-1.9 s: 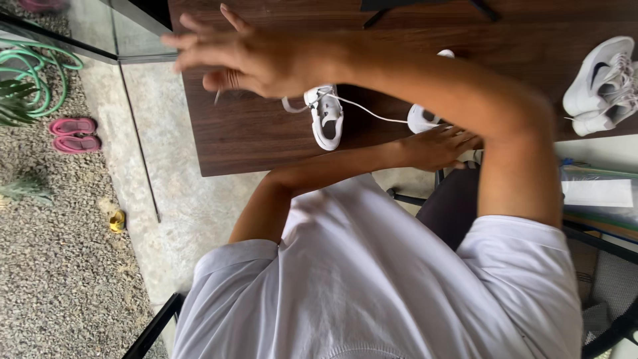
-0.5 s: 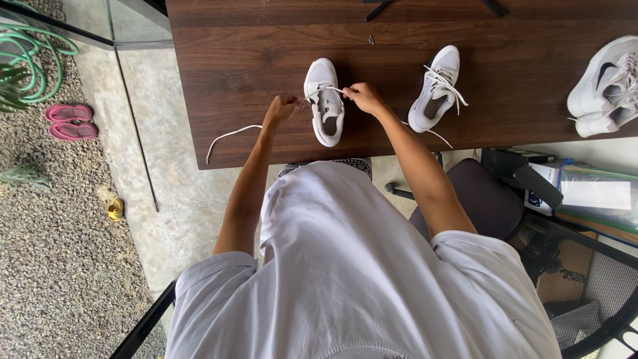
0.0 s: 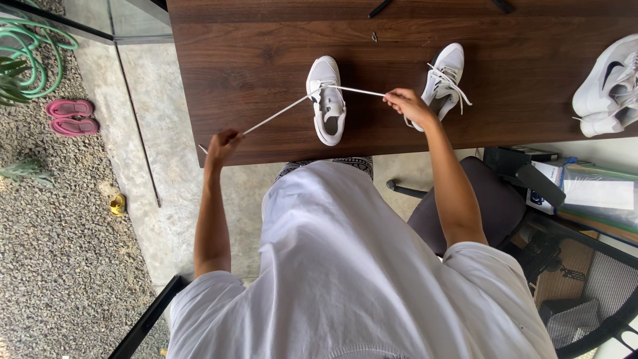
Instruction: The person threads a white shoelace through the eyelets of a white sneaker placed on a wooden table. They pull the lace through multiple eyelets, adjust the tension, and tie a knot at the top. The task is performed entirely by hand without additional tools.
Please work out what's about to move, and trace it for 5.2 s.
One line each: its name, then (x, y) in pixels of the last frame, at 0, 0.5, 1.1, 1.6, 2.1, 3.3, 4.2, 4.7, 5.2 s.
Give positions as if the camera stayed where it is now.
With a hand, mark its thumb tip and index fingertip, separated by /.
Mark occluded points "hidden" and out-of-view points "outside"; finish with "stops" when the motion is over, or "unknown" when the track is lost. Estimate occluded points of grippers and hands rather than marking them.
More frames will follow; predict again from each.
white shoelace: (325, 87) (342, 86) (364, 84) (350, 58) (326, 54) (317, 51) stops
left hand: (241, 135)/(242, 138) (203, 136)/(199, 131) (354, 84)/(348, 72) (321, 47)/(318, 41) (289, 29)/(289, 23) (299, 30)/(297, 25) stops
right hand: (388, 96)/(385, 103) (405, 97)/(402, 102) (417, 89)/(413, 92) (401, 82)/(398, 81) (375, 93)/(373, 87) (341, 79)/(343, 75) (334, 86)/(338, 78) (339, 88)/(342, 74) (340, 85)/(343, 72)

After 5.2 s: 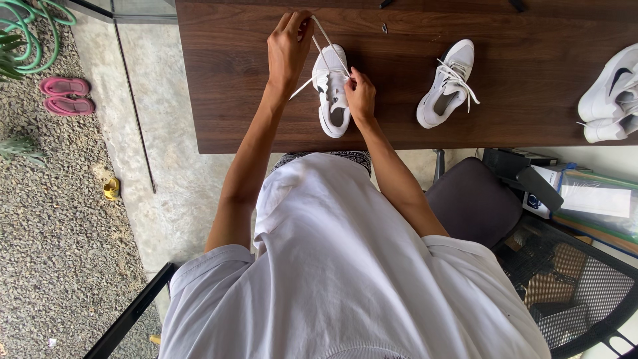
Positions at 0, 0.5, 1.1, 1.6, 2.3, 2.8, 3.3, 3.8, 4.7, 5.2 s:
white shoelace: (325, 44) (329, 47) (328, 55) (332, 52) (331, 53) (330, 53) (332, 59) (326, 88) (312, 110) (306, 102)
left hand: (309, 21)/(308, 16) (319, 25)/(317, 16) (309, 35)/(303, 57) (335, 84)/(339, 78) (335, 81)/(335, 81) (336, 80)/(334, 82) (327, 97)/(325, 97) (287, 141)/(285, 141) (228, 190)/(227, 192) (218, 176)/(219, 185)
right hand: (348, 79)/(352, 66) (345, 78)/(348, 75) (348, 78)/(356, 74) (348, 77)/(358, 68) (345, 72)/(360, 63) (340, 81)/(351, 65) (345, 81)/(355, 69) (344, 83)/(354, 72) (341, 85)/(352, 74) (338, 85)/(336, 72)

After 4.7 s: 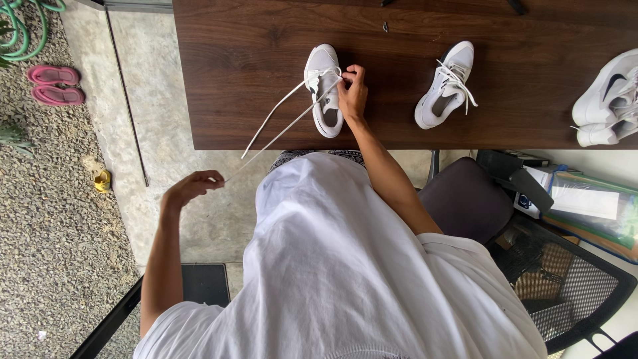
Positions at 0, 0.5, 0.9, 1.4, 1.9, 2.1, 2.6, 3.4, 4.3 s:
white shoelace: (309, 104) (303, 95) (295, 95) (294, 94) (299, 98) (302, 96) (290, 98) stops
left hand: (222, 184)/(221, 186) (212, 170)/(213, 178) (213, 154)/(216, 156) (212, 156)/(216, 160) (209, 165)/(213, 167) (219, 147)/(216, 139) (335, 79)/(334, 78) (329, 75)/(328, 73) (333, 77)/(328, 78)
right hand: (339, 79)/(350, 68) (336, 78)/(334, 65) (335, 72)/(334, 71) (338, 70)/(337, 69) (339, 74)/(344, 63) (339, 83)/(343, 72) stops

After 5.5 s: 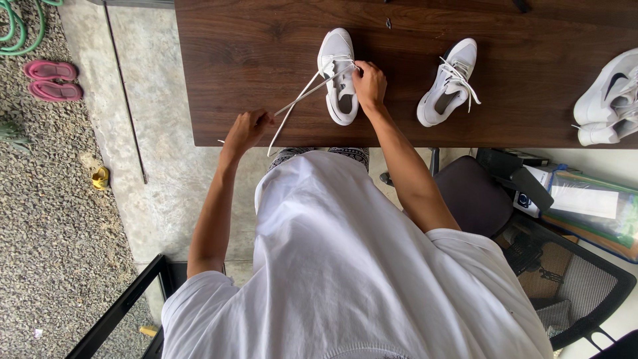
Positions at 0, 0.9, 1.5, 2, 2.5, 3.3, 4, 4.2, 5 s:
white sneaker with black logo: (338, 76) (343, 74) (343, 74) (343, 74) (334, 76) (326, 84) (323, 90) stops
white shoelace: (311, 90) (343, 73) (385, 76) (341, 63) (299, 73) (292, 77) (276, 80) (274, 82) (271, 78)
left hand: (269, 115)/(270, 120) (302, 157)/(306, 165) (310, 71)/(313, 60) (277, 92)/(279, 87) (220, 94)/(221, 105) (222, 88)/(216, 93) (181, 87)/(184, 96) (180, 88)/(183, 97) (163, 79)/(166, 91)
right hand: (356, 69)/(357, 62) (343, 85)/(340, 90) (517, 113)/(487, 117) (453, 153)/(439, 162) (338, 49)/(338, 51) (328, 96)/(335, 93) (326, 98)/(345, 89) (323, 81)/(329, 68) (325, 74)/(331, 79)

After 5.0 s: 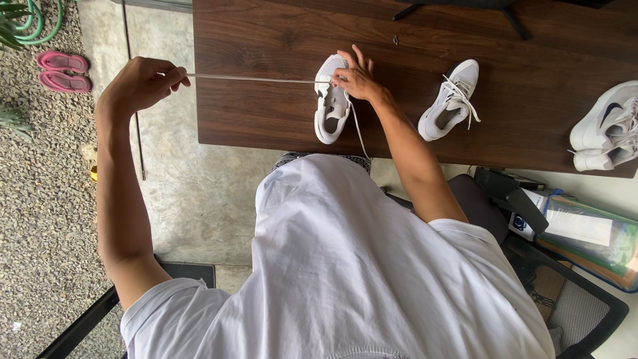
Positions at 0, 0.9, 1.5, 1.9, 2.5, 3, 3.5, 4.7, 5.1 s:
white shoelace: (284, 81) (307, 47) (306, 55) (314, 61) (309, 56) (301, 36) (297, 29) (326, 44) (332, 53)
left hand: (184, 71)/(185, 83) (251, 58)/(249, 62) (256, 20)/(251, 36) (262, 13)/(245, 28) (248, 8)/(242, 18) (258, 7)/(255, 20) (268, 22)/(267, 18) (230, 76)/(224, 72) (215, 69)/(213, 66)
right hand: (334, 82)/(339, 87) (312, 41)/(317, 58) (316, 41)/(304, 48) (334, 74)/(328, 64) (327, 71)/(329, 68) (309, 45)/(311, 39) (303, 31)/(306, 19) (354, 26)/(353, 16) (374, 43)/(372, 34)

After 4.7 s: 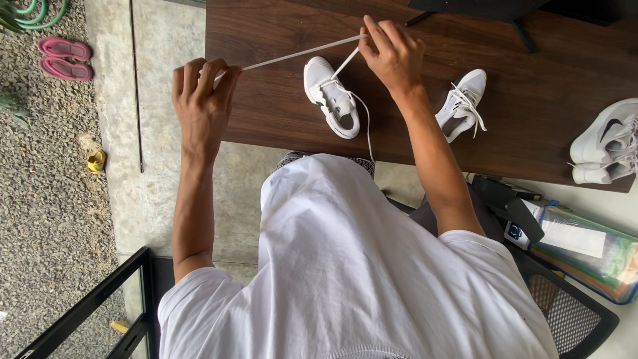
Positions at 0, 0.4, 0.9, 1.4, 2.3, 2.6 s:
white sneaker with black logo: (332, 98) (350, 101) (354, 101) stops
white shoelace: (339, 44) (341, 54) (360, 45) (364, 80) stops
left hand: (241, 72)/(235, 67) (224, 64)/(221, 61) (283, 65)/(283, 63) (345, 79)/(344, 73) (342, 79)/(340, 77) (343, 81)/(342, 78)
right hand: (366, 27)/(366, 18) (384, 46)/(382, 37) (382, 45)/(379, 52) (373, 45)/(373, 61) (367, 50)/(365, 62) (368, 49)/(367, 61)

